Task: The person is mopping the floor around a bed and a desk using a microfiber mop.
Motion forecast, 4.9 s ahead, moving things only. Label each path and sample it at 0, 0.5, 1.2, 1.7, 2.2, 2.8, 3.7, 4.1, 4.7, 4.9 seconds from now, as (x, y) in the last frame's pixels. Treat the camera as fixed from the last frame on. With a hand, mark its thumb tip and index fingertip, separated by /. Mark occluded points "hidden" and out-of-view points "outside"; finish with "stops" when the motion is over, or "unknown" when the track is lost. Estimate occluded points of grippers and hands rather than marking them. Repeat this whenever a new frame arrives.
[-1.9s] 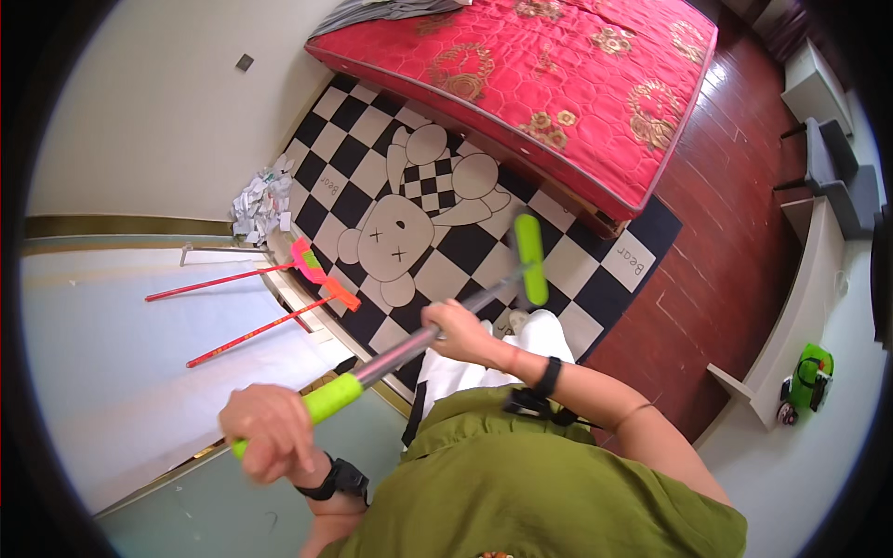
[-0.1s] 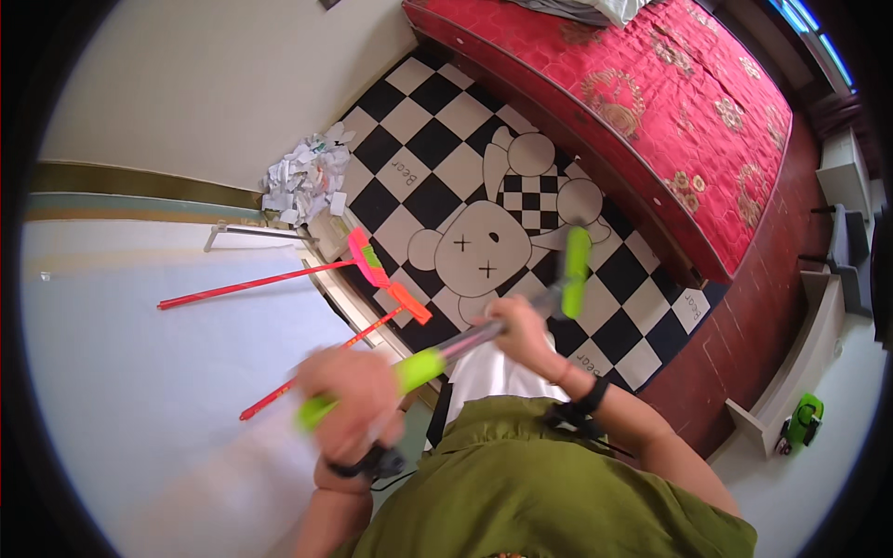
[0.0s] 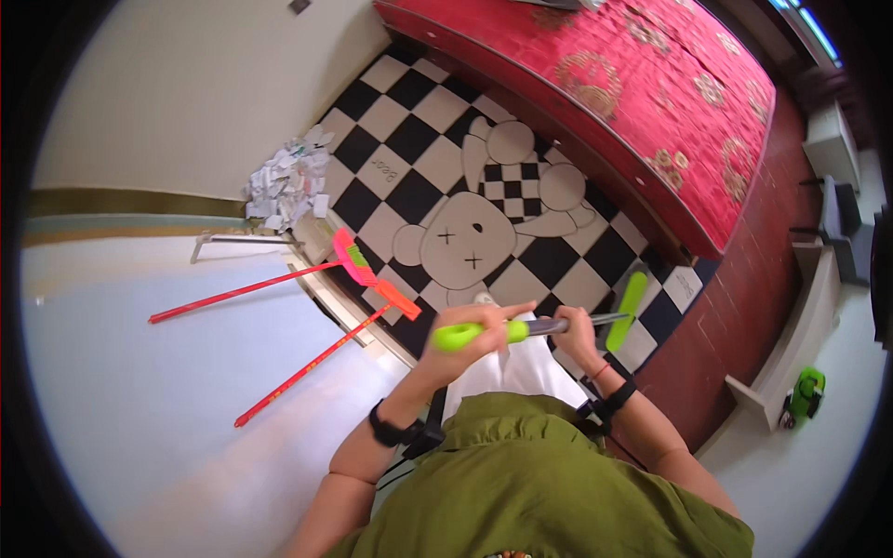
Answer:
green microfiber mop: (555, 326) (582, 346) (602, 379) (597, 390) (426, 288) (249, 264) (502, 175) (360, 109) (247, 120) (220, 138)
left hand: (502, 333)/(495, 348) (560, 350)/(550, 362) (581, 512)/(557, 527) (591, 396)/(584, 396) (328, 298)/(318, 311) (163, 343)/(167, 361) (451, 125)/(449, 140) (274, 93)/(271, 114) (184, 126)/(185, 135) (158, 150)/(160, 159)
right hand: (555, 328)/(557, 325) (567, 346)/(567, 344) (542, 371)/(549, 370) (584, 387)/(584, 387) (432, 291)/(435, 288) (276, 274)/(279, 268) (512, 207)/(520, 203) (391, 141)/(393, 137) (283, 135)/(284, 133) (255, 153)/(256, 151)

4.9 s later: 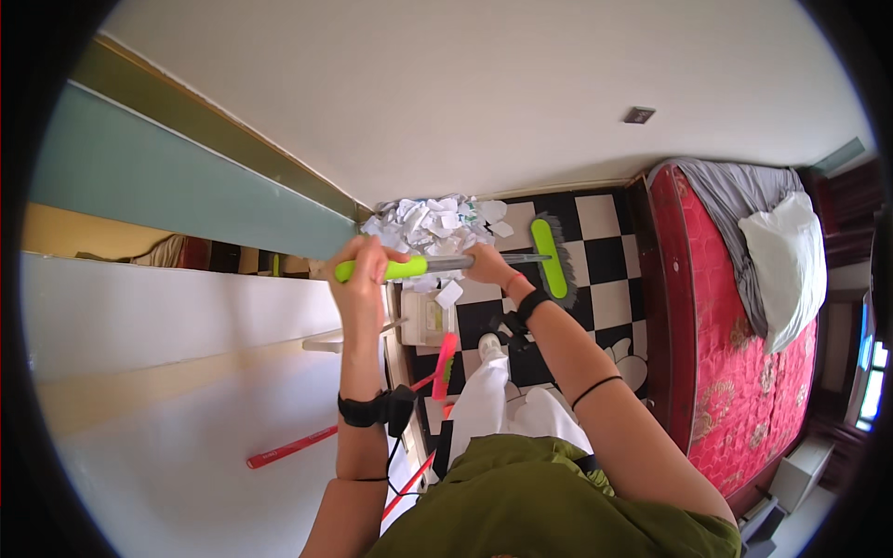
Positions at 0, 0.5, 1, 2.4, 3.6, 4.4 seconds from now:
green microfiber mop: (463, 262) (353, 268) (282, 310) (420, 291) (500, 293) (491, 347)
pile of paper scraps: (433, 229) (413, 233) (412, 248) (406, 244) stops
left hand: (375, 243)/(373, 273) (242, 268)/(245, 307) (94, 418)/(124, 454) (235, 483)/(270, 510) (361, 355)/(389, 384) (350, 462)/(386, 482)
right hand: (464, 269)/(464, 263) (361, 281)/(357, 273) (297, 328)/(294, 323) (404, 320)/(401, 312) (486, 315)/(482, 311) (491, 355)/(488, 351)

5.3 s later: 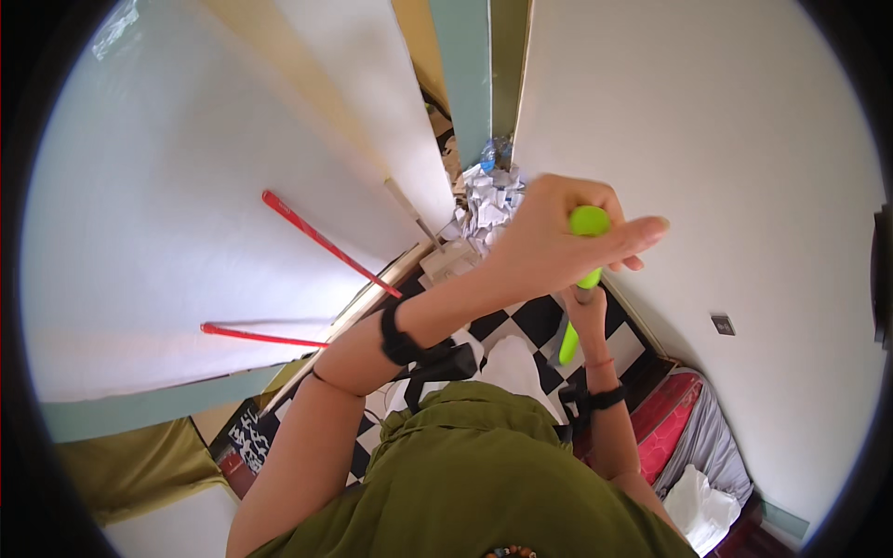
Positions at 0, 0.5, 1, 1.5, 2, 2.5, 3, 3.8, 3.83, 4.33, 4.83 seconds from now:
green microfiber mop: (583, 292) (559, 336) (574, 232) (578, 191) (504, 410) (515, 317) (438, 377) (382, 478) (384, 479) (452, 503) (421, 495)
pile of paper scraps: (488, 205) (488, 205) (488, 205) (512, 238) (521, 230) (521, 230) (521, 230) (521, 230) (521, 230) (521, 230) hidden
left hand: (654, 230)/(613, 255) (617, 278)/(599, 283) (667, 180)/(629, 190) (763, 66)/(691, 93) (530, 406)/(516, 394) (516, 340)/(493, 340) (353, 376)/(343, 368) (390, 475)/(399, 464) (398, 477)/(408, 465) (523, 514)/(538, 517) (496, 506)/(511, 508)
right hand: (562, 286)/(568, 297) (544, 338)/(543, 352) (559, 233)/(556, 243) (556, 196)/(557, 220) (490, 391)/(493, 398) (498, 291)/(507, 290) (443, 331)/(450, 330) (387, 450)/(390, 452) (393, 451)/(397, 453) (489, 471)/(492, 471) (458, 479)/(459, 478)

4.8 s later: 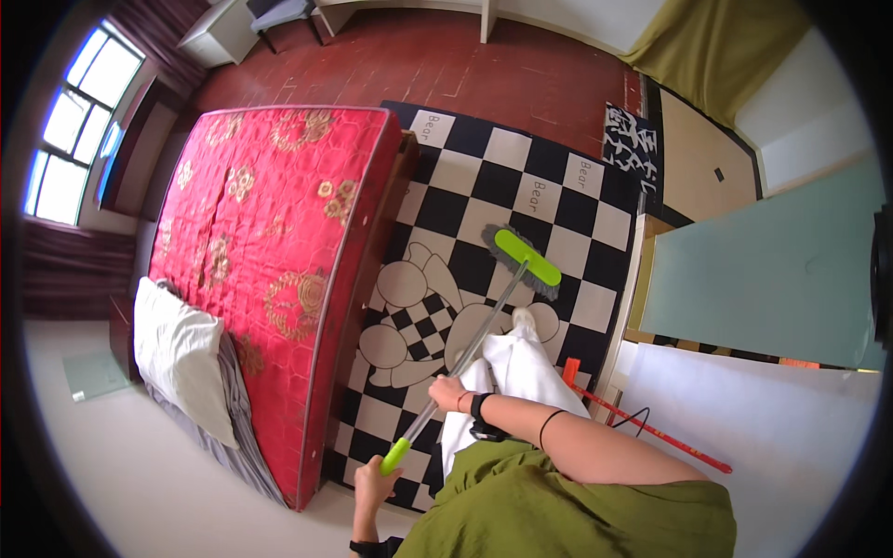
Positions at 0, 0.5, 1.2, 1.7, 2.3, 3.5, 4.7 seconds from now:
green microfiber mop: (463, 363) (526, 258) (582, 157) (590, 115) (591, 65) (646, 73) (693, 82)
left hand: (402, 471)/(386, 471) (484, 352)/(471, 361) (564, 203)/(558, 214) (576, 154)/(570, 164) (580, 86)/(576, 93) (622, 55)/(616, 61) (682, 21)/(682, 28)
right hand: (439, 399)/(438, 397) (500, 287)/(500, 290) (542, 186)/(540, 198) (553, 144)/(551, 154) (561, 85)/(561, 95) (612, 73)/(609, 79) (667, 80)/(665, 79)

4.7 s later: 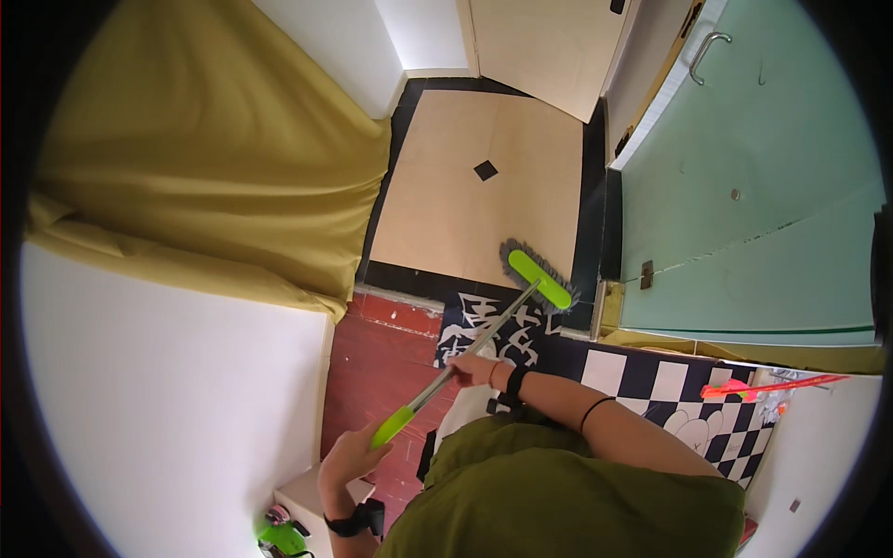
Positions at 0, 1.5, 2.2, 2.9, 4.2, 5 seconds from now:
green microfiber mop: (467, 352) (526, 148) (536, 102) (505, 67) (464, 67) (470, 83)
left hand: (393, 449)/(390, 425) (503, 191)/(491, 173) (525, 116)/(511, 107) (492, 58)/(481, 58) (510, 40)/(496, 51) (534, 74)/(515, 84)
right hand: (444, 361)/(447, 369) (506, 177)/(511, 181) (523, 126)/(521, 134) (501, 96)/(504, 97) (471, 103)/(490, 105) (472, 113)/(481, 111)

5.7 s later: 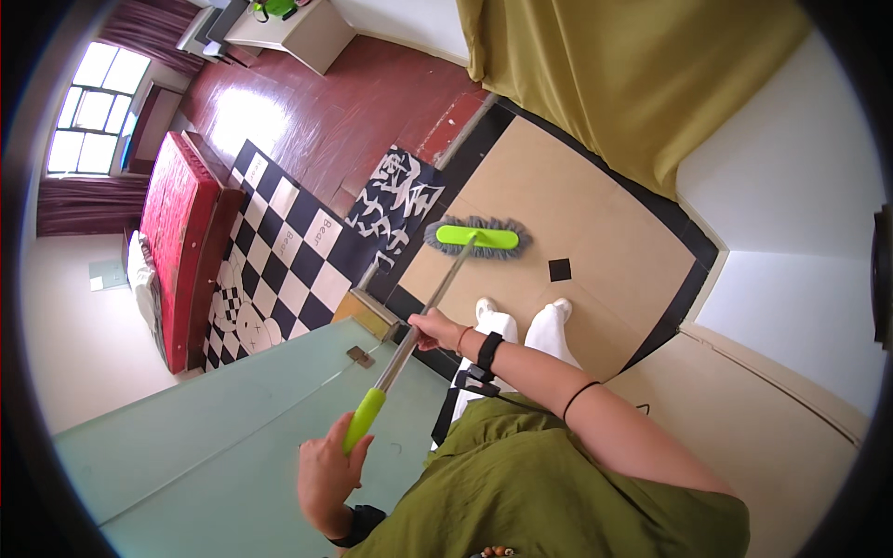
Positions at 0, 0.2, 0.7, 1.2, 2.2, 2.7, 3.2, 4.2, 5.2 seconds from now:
green microfiber mop: (428, 310) (424, 301) (522, 306) (534, 351) (457, 170) (419, 163) (407, 148) (287, 146) (303, 104)
left hand: (371, 440)/(356, 419) (375, 423)/(359, 401) (421, 369)/(433, 336) (484, 357)/(471, 340) (435, 248)/(415, 242) (385, 244)/(362, 234) (375, 209)/(359, 209) (228, 187)/(221, 183) (249, 134)/(245, 133)
right hand: (409, 318)/(414, 335) (414, 301)/(418, 317) (519, 299)/(512, 310) (537, 339)/(539, 343) (457, 184)/(462, 192) (413, 203)/(421, 205) (410, 176)/(416, 184) (304, 175)/(307, 176) (324, 133)/(328, 137)

